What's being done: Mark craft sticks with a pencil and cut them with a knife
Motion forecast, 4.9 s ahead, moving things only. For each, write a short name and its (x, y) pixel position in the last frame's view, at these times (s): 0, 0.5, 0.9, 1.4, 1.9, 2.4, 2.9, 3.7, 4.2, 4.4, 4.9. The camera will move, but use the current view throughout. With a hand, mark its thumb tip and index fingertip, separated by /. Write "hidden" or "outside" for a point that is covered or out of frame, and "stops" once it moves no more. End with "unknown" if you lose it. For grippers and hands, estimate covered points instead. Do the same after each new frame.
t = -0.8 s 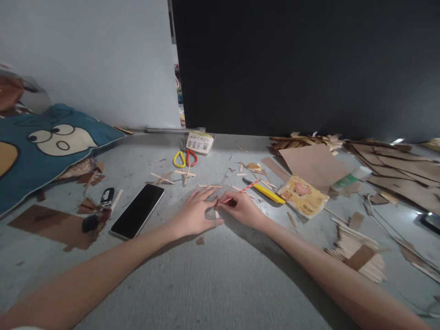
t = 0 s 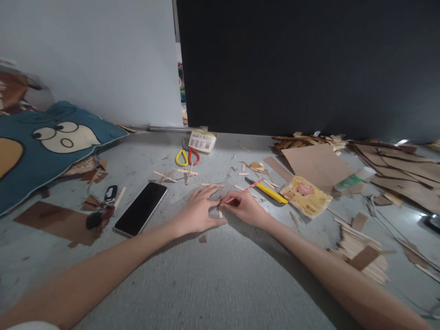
pink pencil: (242, 192) (242, 192) (243, 192) (243, 196) (248, 189) (257, 196) (259, 198) (251, 198) (252, 209) stops
right hand: (221, 208)/(223, 211) (221, 209)/(224, 211) (221, 209)/(224, 212) (224, 206)/(225, 208) (223, 200)/(228, 182) (241, 190)/(248, 201) (253, 187)/(238, 182) (228, 203)/(228, 207) (226, 212)/(232, 215) stops

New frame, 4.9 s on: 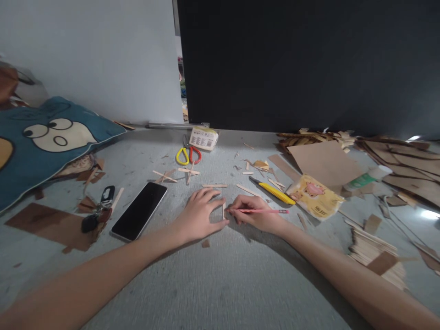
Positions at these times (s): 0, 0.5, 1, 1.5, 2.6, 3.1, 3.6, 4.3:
right hand: (230, 213)/(235, 217) (229, 213)/(236, 217) (231, 213)/(236, 216) (231, 214)/(236, 217) (230, 213)/(236, 216) (231, 213)/(236, 216) (230, 213)/(236, 215) (232, 208)/(232, 208)

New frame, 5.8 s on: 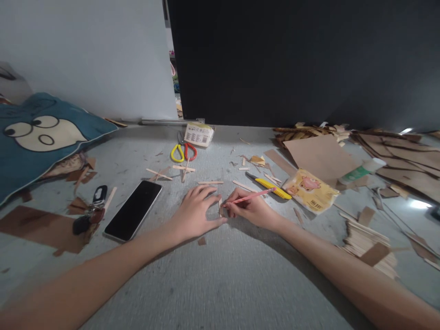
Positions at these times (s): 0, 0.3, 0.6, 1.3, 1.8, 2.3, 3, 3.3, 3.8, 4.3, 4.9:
right hand: (226, 205)/(230, 208) (226, 206)/(230, 209) (226, 205)/(230, 209) (226, 205)/(230, 210) (226, 208)/(230, 211) (225, 207)/(230, 211) (237, 198)/(236, 194) (235, 203)/(227, 204) (225, 206)/(228, 211) (224, 208)/(229, 211) (224, 210)/(228, 212)

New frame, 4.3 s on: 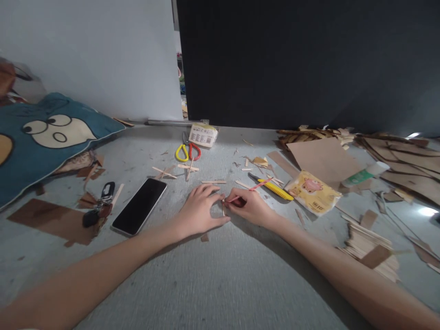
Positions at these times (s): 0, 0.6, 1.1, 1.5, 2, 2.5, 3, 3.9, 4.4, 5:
pink pencil: (248, 191) (247, 189) (253, 187) (264, 190) (264, 193) (266, 204) (259, 210) (254, 208) (251, 200) (253, 195)
left hand: (227, 219)/(225, 201) (226, 219)/(224, 201) (226, 219)/(224, 195) (218, 207)/(226, 203) (206, 211)/(229, 189) (224, 222)/(229, 198) (227, 220)/(228, 200) stops
right hand: (226, 206)/(231, 209) (226, 209)/(230, 211) (232, 193)/(235, 196) (252, 180)/(258, 193) (258, 179)/(247, 188) (242, 194)/(236, 193) (232, 210)/(232, 212) (231, 208)/(228, 209) (228, 204)/(231, 207) (229, 203)/(235, 205)

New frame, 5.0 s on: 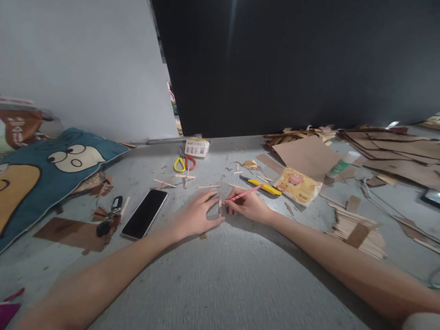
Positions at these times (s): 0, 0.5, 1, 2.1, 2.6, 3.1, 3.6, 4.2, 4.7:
right hand: (223, 203)/(229, 205) (222, 202)/(227, 203) (224, 193)/(229, 197) (224, 195)/(229, 199) stops

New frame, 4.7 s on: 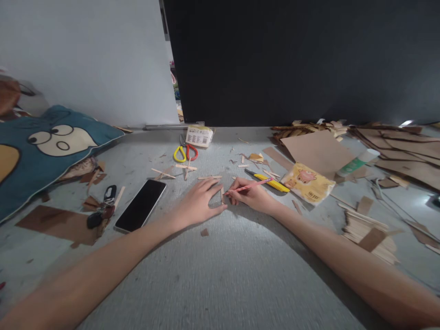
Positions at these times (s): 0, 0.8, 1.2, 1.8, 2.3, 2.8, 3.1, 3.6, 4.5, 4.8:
pink pencil: (248, 186) (249, 187) (249, 185) (249, 186) (251, 184) (256, 179) (256, 179) (257, 185) (255, 199) (255, 199)
left hand: (227, 207)/(227, 188) (226, 207)/(226, 188) (226, 207)/(226, 188) (227, 207)/(227, 188) (227, 207)/(226, 188) (228, 208)/(228, 189) (228, 208)/(224, 178) (226, 207)/(226, 190) (227, 215)/(226, 199) (228, 217)/(226, 198)
right hand: (228, 192)/(233, 197) (229, 191)/(231, 195) (228, 192)/(232, 196) (229, 190)/(233, 195) (231, 186)/(235, 191) (234, 180)/(239, 185) (233, 182)/(239, 187) (234, 183)/(242, 190) (228, 200)/(237, 206) (227, 200)/(237, 205)

